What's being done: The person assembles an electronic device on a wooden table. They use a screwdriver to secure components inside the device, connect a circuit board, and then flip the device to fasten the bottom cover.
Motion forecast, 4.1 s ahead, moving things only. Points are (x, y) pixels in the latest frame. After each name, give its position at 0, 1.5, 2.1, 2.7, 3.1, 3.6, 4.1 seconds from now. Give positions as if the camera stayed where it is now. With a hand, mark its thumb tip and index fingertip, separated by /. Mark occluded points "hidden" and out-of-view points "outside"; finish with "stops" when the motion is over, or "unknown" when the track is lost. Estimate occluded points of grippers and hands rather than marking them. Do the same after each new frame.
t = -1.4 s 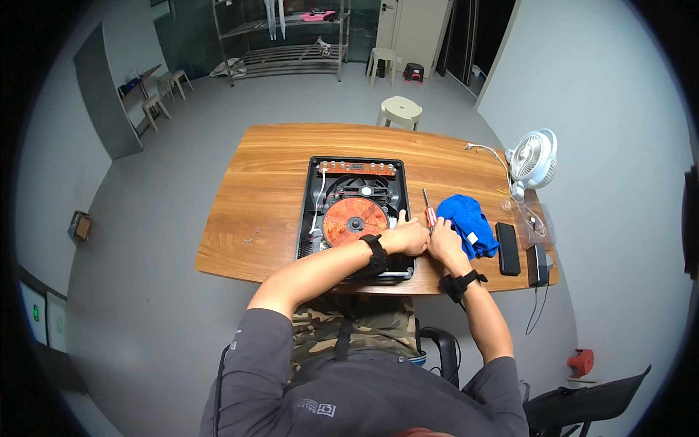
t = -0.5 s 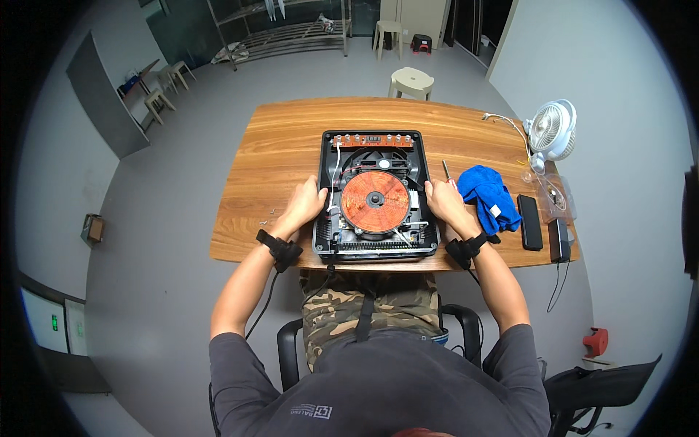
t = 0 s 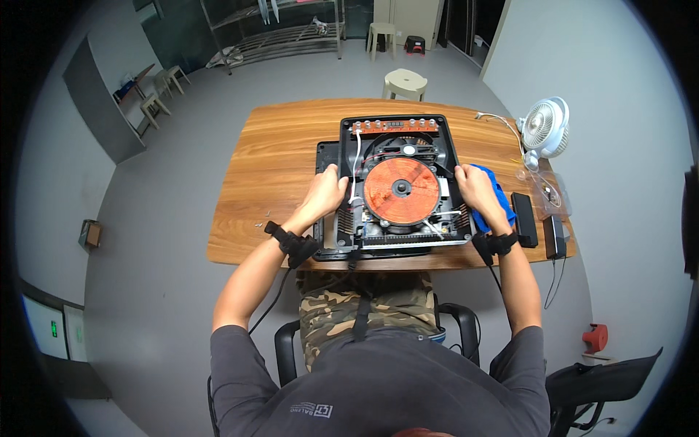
black induction cooker base with copper coil: (401, 182) (447, 175) (404, 166) (370, 159) (354, 161) (334, 161) (319, 180)
left hand: (348, 178)/(336, 175) (406, 200)/(390, 197) (381, 200)/(376, 197) (360, 188)/(365, 186) (333, 108)/(337, 128) (301, 128)/(296, 141) (274, 168)/(261, 180)
right hand: (457, 166)/(461, 177) (474, 142)/(491, 152) (411, 126)/(429, 129) (353, 114)/(381, 110) (333, 114)/(363, 107) (376, 159)/(391, 175) (361, 178)/(380, 208)

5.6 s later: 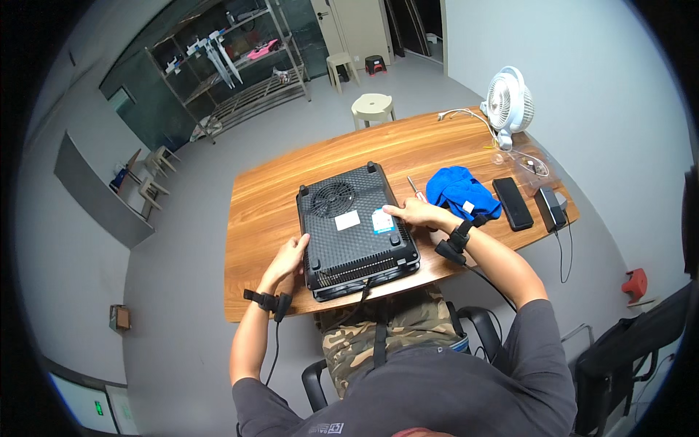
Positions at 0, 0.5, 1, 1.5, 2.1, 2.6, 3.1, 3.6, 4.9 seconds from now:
left hand: (306, 234)/(304, 253) (306, 241)/(302, 255) (309, 241)/(303, 252) (317, 240)/(305, 248) (318, 255)/(304, 250) (344, 280)/(336, 279) (380, 298)/(376, 285) (406, 293)/(397, 281) (336, 253)/(331, 225)

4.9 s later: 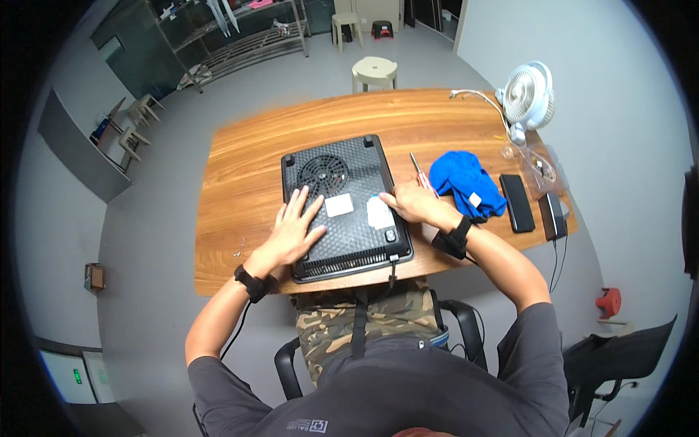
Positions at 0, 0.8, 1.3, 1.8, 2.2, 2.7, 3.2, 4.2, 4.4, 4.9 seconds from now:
red-handled screwdriver: (423, 179) (423, 179) (423, 179) (418, 171) (423, 180) (420, 167) (336, 210) (332, 226) (329, 226) (276, 252)
small silver screw: hidden hidden hidden hidden (247, 241) (246, 232) (287, 219) (295, 226) (299, 229) (303, 255)
left hand: (321, 230)/(319, 197) (329, 237)/(325, 203) (316, 222)/(315, 197) (242, 243)/(239, 239) (245, 244)/(242, 240) (246, 235)/(243, 234) (285, 223)/(284, 215) (293, 229)/(294, 222) (295, 233)/(296, 226) (303, 259)/(303, 244)
right hand: (379, 195)/(401, 200) (369, 182)/(383, 157) (367, 172)/(383, 149) (418, 179)/(430, 165) (422, 192)/(436, 177) (425, 180)/(436, 171) (367, 213)/(364, 197) (362, 226)/(357, 210) (363, 222)/(353, 203) (305, 245)/(299, 216)

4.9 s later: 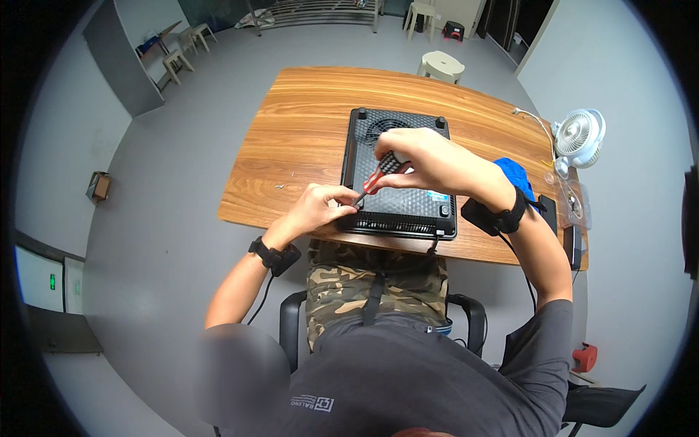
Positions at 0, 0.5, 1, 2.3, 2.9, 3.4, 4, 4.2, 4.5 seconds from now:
red-handled screwdriver: (377, 177) (344, 195) (337, 199) (336, 198) (340, 192) (335, 197) (335, 190) stops
left hand: (353, 210)/(357, 194) (330, 224)/(345, 201) (328, 224)/(348, 207) (337, 214)/(342, 198) (349, 213)/(340, 198) (343, 214)/(339, 199) (344, 210)/(339, 190) (345, 207)/(337, 189) (338, 210)/(335, 193)
right hand: (382, 188)/(384, 159) (350, 205)/(349, 181) (340, 210)/(343, 187) (328, 200)/(337, 179) (339, 201)/(346, 179) (329, 204)/(336, 182) (331, 198)/(340, 178) (324, 197)/(341, 178) (333, 197)/(328, 176)

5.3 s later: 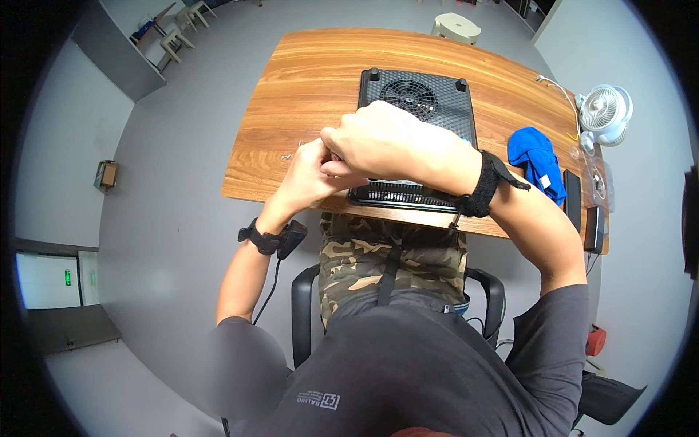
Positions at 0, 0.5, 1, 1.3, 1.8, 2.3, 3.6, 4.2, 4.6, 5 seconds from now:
red-handled screwdriver: (339, 160) (341, 161) (343, 167) (347, 160) (345, 160) (344, 159) (337, 165) (347, 152) (369, 144) (370, 143)
left hand: (361, 179)/(349, 160) (355, 182)/(351, 159) (355, 189)/(344, 174) (358, 182)/(349, 167) (358, 180)/(348, 166) (357, 181)/(351, 167) (332, 177)/(335, 164) (282, 159)/(282, 151) stops
right hand: (334, 169)/(349, 150) (336, 170)/(348, 150) (344, 170)/(347, 149) (341, 172)/(360, 148) (341, 170)/(355, 145) (344, 171)/(357, 149) (340, 171)/(351, 155) (342, 152)/(362, 129) (365, 145)/(384, 122) (368, 143)/(385, 122)

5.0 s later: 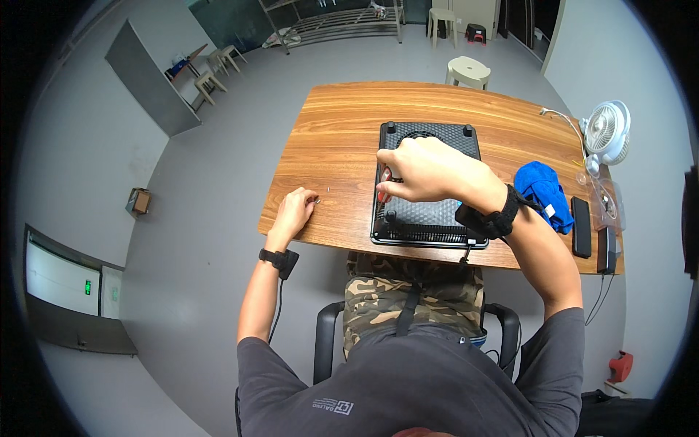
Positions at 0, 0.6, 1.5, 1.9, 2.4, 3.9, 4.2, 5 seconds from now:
red-handled screwdriver: (386, 188) (421, 169) (426, 156) (430, 156) (526, 206) (507, 218) (505, 217) (505, 211)
small silver screw: (316, 201) (376, 192) (385, 176) (388, 179) (498, 223) hidden hidden hidden
left hand: (311, 202)/(314, 195) (371, 182)/(373, 183) (377, 178)/(382, 175) (384, 181)/(391, 175) (457, 227)/(474, 208) (460, 232)/(478, 215) stops
right hand: (383, 188)/(397, 170) (423, 173)/(437, 155) (435, 155)/(442, 138) (442, 149)/(452, 135) (534, 205)/(542, 191) (509, 225)/(517, 211) (507, 224)/(515, 210) (500, 211)/(519, 195)

